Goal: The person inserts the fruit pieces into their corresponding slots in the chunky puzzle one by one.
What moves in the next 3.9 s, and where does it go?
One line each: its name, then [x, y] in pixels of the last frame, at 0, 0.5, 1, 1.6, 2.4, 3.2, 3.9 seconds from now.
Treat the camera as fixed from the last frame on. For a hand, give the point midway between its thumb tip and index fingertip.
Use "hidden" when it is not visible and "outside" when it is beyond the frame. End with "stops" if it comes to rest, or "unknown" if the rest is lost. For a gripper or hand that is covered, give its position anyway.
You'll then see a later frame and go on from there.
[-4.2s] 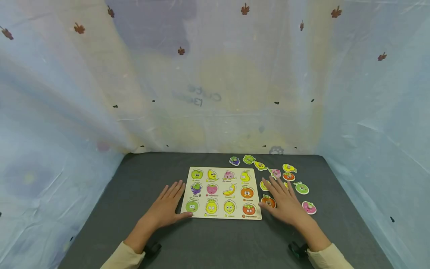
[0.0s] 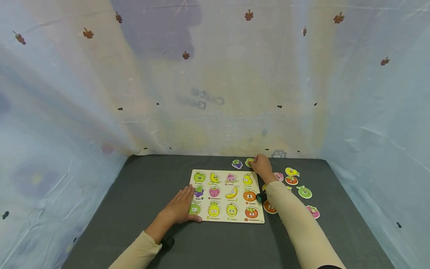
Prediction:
green apple puzzle piece: [251, 162] [251, 162] [244, 159] [232, 162] [219, 166] [208, 171] [203, 174]
right hand: [249, 164] [249, 163] [242, 161] [230, 163] [217, 168] [206, 172] [202, 174]

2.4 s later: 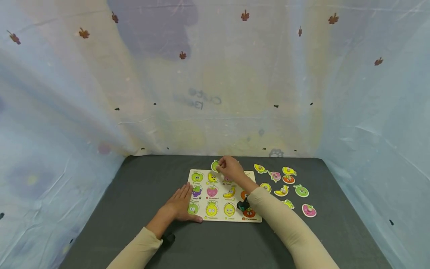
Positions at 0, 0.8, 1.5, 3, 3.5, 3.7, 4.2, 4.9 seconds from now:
green apple puzzle piece: [217, 166] [206, 170] [201, 174] [197, 177] stops
right hand: [215, 167] [204, 172] [199, 174] [195, 177] [196, 178] [197, 178] [201, 179] [216, 175]

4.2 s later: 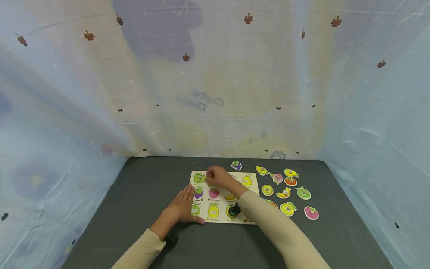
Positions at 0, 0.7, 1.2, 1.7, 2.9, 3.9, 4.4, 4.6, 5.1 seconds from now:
yellow mango puzzle piece: [262, 170] [262, 170] [262, 170] hidden [261, 170] [261, 170] [258, 168] [254, 169] [246, 171]
right hand: [203, 180] [218, 177] [231, 175] [244, 173] [260, 170] [259, 170] [256, 169] [252, 170] [243, 173]

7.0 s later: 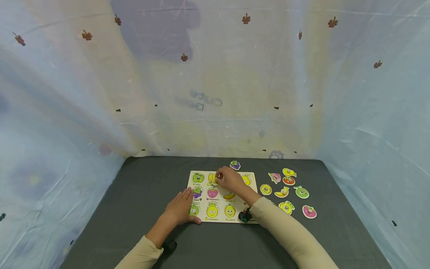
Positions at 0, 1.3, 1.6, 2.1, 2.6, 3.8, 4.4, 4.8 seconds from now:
right hand: [213, 181] [209, 179] [210, 179] [210, 180] [210, 180] [219, 181] [233, 178] [244, 178]

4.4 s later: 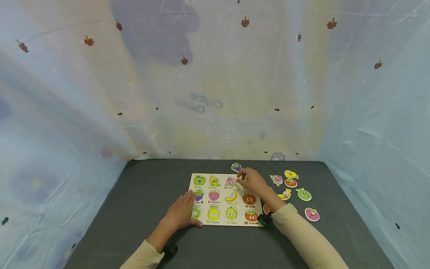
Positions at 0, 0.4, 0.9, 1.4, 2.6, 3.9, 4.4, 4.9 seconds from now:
pink peach puzzle piece: [277, 180] [277, 180] [277, 180] [277, 180] [276, 179] [266, 177] [257, 177] [248, 178]
right hand: [234, 181] [245, 180] [261, 178] [276, 178] [277, 181] [267, 178] [256, 179] [246, 179]

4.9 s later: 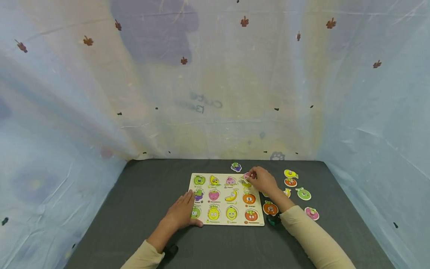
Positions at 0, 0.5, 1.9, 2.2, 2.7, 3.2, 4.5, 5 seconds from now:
pink peach puzzle piece: [248, 177] [240, 178] [231, 180] stops
right hand: [245, 179] [236, 179] [228, 182] [228, 182] [228, 182] [229, 182] [252, 179] [263, 177]

